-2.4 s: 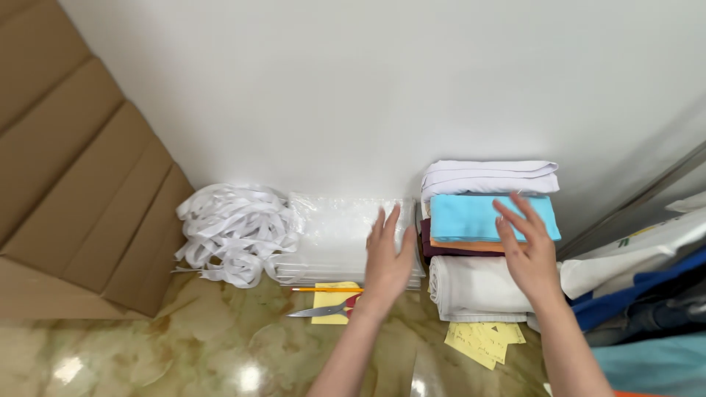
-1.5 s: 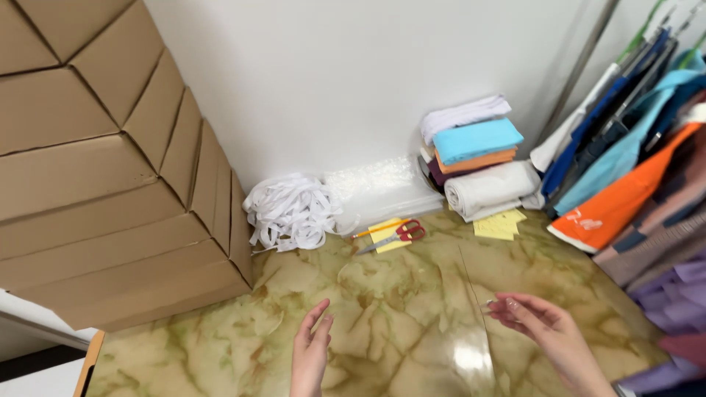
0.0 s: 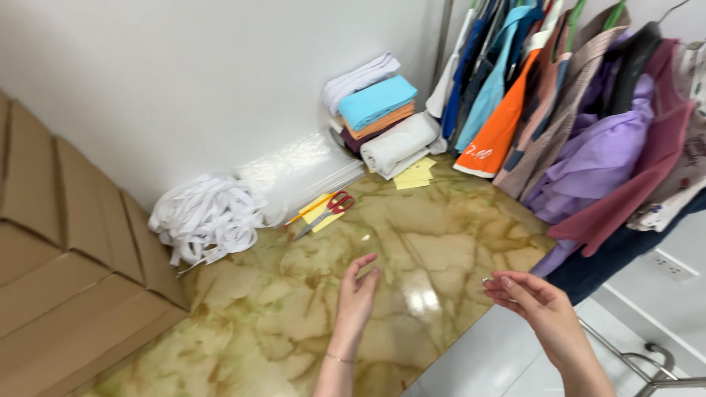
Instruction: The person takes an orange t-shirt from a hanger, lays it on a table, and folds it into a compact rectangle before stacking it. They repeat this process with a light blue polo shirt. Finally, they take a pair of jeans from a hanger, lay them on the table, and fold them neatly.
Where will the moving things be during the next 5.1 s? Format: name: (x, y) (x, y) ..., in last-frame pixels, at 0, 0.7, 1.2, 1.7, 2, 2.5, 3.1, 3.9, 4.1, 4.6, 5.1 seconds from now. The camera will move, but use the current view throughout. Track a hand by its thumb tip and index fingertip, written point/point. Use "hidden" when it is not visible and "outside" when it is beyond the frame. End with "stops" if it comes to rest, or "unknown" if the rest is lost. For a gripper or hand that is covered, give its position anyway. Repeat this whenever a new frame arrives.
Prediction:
blue denim jean shorts: (612, 251) (612, 251) (612, 251) (612, 251) outside outside outside (670, 352) (659, 351) (602, 311) (579, 296)
silver metal wire hanger: hidden hidden hidden outside outside outside outside outside outside (701, 299) (588, 225)
left hand: (376, 271)/(377, 259) (345, 258)/(347, 247) (418, 238)/(419, 230) (649, 211)/(650, 207) outside outside outside (616, 243)/(607, 237) (625, 231)/(609, 229) (577, 202)/(572, 205) (587, 287)/(575, 289)
right hand: (506, 282)/(492, 277) (475, 289)/(468, 274) (536, 267)/(526, 253) outside outside outside outside outside outside outside (568, 197)/(562, 188)

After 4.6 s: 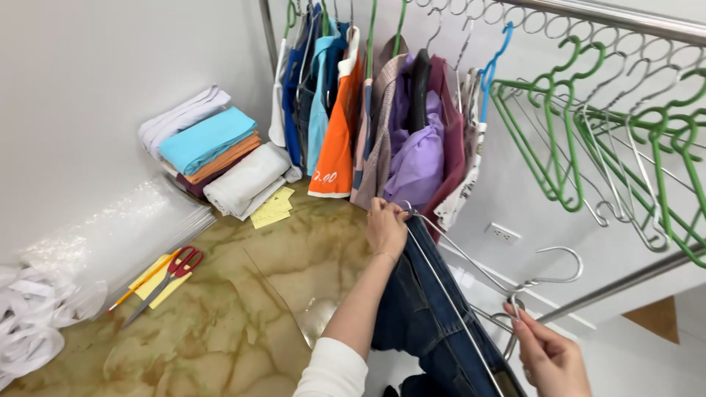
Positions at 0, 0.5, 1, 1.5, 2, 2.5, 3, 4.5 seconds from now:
blue denim jean shorts: (436, 314) (411, 309) (381, 288) (360, 272) (366, 293) (366, 323) (378, 350) (379, 340)
silver metal wire hanger: (485, 292) (393, 246) (344, 250) (355, 259) (342, 262) (295, 265) (311, 276) (311, 325)
left hand: (406, 212)/(403, 216) (403, 309)/(399, 310) (359, 325)/(362, 325) (380, 338)/(367, 349) (351, 334)/(333, 339) (286, 331)/(266, 343) (307, 277)/(320, 269) (314, 271)/(323, 279)
right hand: (516, 322)/(509, 307) (378, 220)/(374, 211) (331, 218)/(326, 215) (364, 248)/(364, 250) (344, 246)/(339, 242) (306, 257)/(304, 255) (328, 229)/(336, 227) (324, 254)/(314, 243)

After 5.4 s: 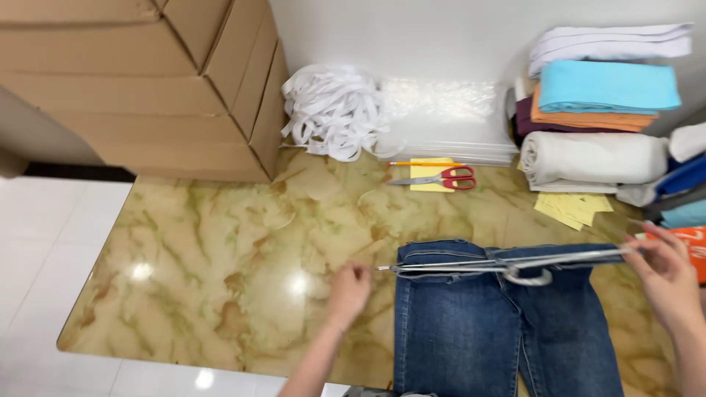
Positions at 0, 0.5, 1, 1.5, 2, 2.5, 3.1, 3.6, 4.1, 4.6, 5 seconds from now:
blue denim jean shorts: (502, 325) (502, 325) (511, 332) (520, 333) (506, 318) (460, 339) (456, 341) (453, 343) (453, 336) (461, 322) (447, 320)
silver metal wire hanger: (510, 265) (529, 291) (522, 330) (537, 334) (524, 315) (505, 299) (485, 301) (471, 308) (464, 308) (471, 300) (475, 312)
left hand: (366, 268)/(370, 271) (414, 305)/(408, 286) (395, 316)/(398, 297) (414, 325)/(408, 306) (408, 311)/(382, 289) (403, 272)/(382, 246) (421, 243)/(408, 236) (396, 233)/(392, 235) (405, 219)/(407, 219) (437, 237)/(423, 256) (434, 256)/(447, 271)
right hand: (625, 249)/(630, 242) (607, 253)/(631, 235) (531, 284)/(520, 275) (438, 345)/(432, 307) (453, 325)/(436, 298) (439, 260)/(429, 243) (443, 266)/(438, 246) (433, 277)/(422, 258) (436, 240)/(426, 234) (419, 215)/(400, 194) (410, 208)/(399, 197)

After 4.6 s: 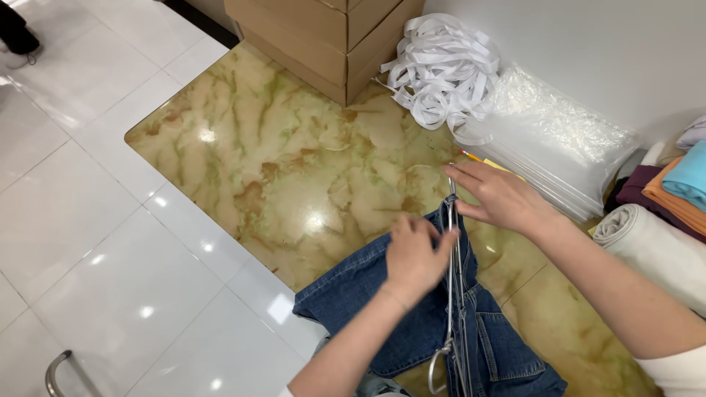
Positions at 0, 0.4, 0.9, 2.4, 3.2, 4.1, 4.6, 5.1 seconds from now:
blue denim jean shorts: (430, 314) (418, 304) (410, 288) (369, 279) (380, 251) (383, 239) (380, 250) (377, 256)
silver metal wire hanger: (452, 303) (449, 313) (435, 276) (377, 226) (382, 206) (396, 168) (403, 169) (404, 176)
left hand: (458, 231)/(434, 241) (444, 243)/(448, 265) (454, 208)/(453, 231) (346, 138)/(356, 149) (342, 147)/(346, 144) (361, 139)/(342, 134) (467, 226)/(447, 213) (466, 232)/(442, 219)
right hand: (455, 203)/(450, 174) (451, 192)/(448, 176) (464, 176)/(456, 133) (417, 363)/(416, 326) (439, 315)/(444, 294) (488, 257)/(486, 248) (488, 269)/(501, 263) (482, 285)/(468, 262)

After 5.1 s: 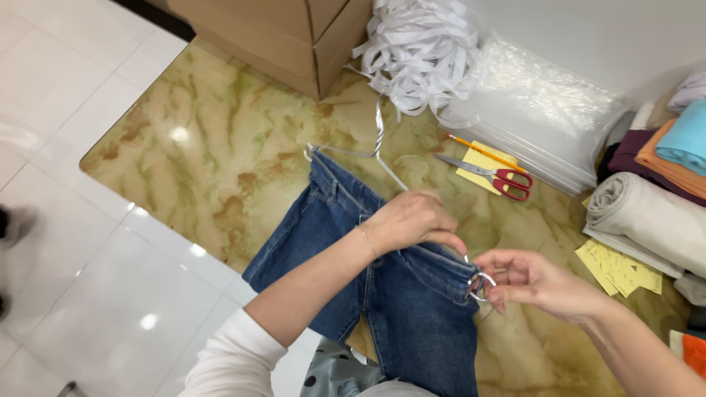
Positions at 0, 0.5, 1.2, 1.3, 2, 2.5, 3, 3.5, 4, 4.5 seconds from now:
blue denim jean shorts: (370, 281) (371, 274) (377, 267) (377, 269) (376, 278) (377, 290) (369, 303) (373, 281) (373, 283) (319, 279)
silver metal wire hanger: (388, 190) (393, 179) (395, 169) (391, 168) (377, 182) (374, 202) (361, 218) (380, 222) (374, 222) (312, 221)
left hand: (462, 251)/(435, 235) (464, 243)/(439, 230) (471, 230)/(444, 217) (466, 232)/(437, 221) (473, 219)/(441, 211) (460, 240)/(429, 232) (452, 273)/(430, 253) (307, 186)/(307, 208) (322, 194)/(317, 204) (328, 222)/(340, 244)
right hand: (485, 300)/(467, 274) (490, 292)/(526, 271) (523, 283)/(501, 267) (509, 291)/(503, 272) (515, 249)/(511, 230) (513, 273)/(492, 243) (466, 295)/(456, 278) (459, 290)/(457, 296) (449, 290)/(449, 307) (364, 311)/(356, 299)

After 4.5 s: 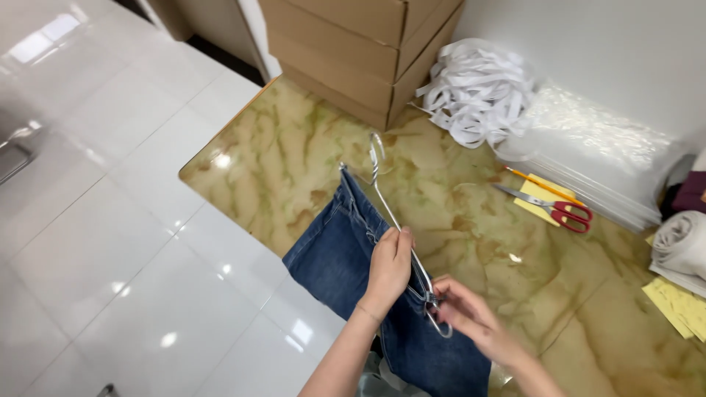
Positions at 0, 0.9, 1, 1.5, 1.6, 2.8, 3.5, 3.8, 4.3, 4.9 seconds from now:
blue denim jean shorts: (381, 287) (383, 290) (386, 289) (397, 278) (400, 274) (412, 243) (422, 238) (422, 238) (422, 238) hidden
silver metal wire hanger: (392, 226) (377, 239) (380, 238) (413, 224) (417, 218) (495, 165) (631, 223) (610, 361) outside hidden
left hand: (405, 228)/(413, 250) (377, 232)/(388, 253) (379, 233)/(388, 254) (411, 216)/(424, 239) (414, 212)/(430, 230) (510, 163)/(512, 181) (671, 319)/(642, 326) (537, 314)/(538, 315) outside outside
right hand: (441, 309)/(430, 299) (427, 334)/(429, 314) (430, 334)/(432, 313) (448, 320)/(463, 307) (454, 318)/(469, 307) (560, 247)/(572, 252) (606, 362)/(609, 342) outside outside unknown

